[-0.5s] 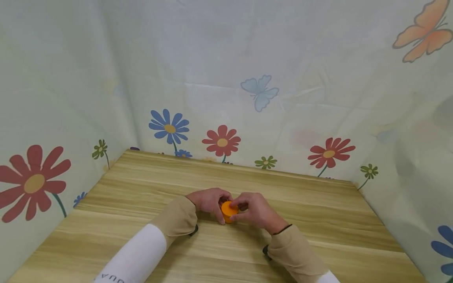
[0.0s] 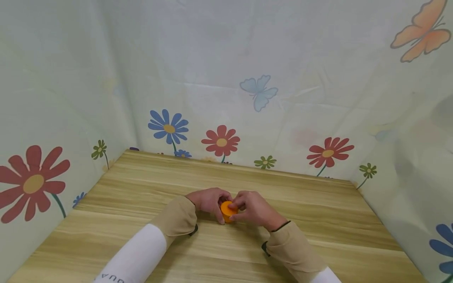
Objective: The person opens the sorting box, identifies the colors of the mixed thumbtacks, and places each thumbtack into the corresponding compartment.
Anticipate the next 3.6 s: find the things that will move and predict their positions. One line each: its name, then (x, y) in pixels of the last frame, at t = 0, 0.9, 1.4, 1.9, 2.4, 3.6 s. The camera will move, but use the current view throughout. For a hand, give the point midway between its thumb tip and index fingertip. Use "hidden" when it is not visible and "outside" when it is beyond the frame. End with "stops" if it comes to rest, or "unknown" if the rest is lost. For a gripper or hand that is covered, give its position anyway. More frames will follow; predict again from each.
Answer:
left hand: (232, 212) (234, 212) (235, 211) (235, 210) (227, 200) (227, 160)
right hand: (233, 211) (233, 213) (236, 212) (238, 211) (241, 192) (260, 169)

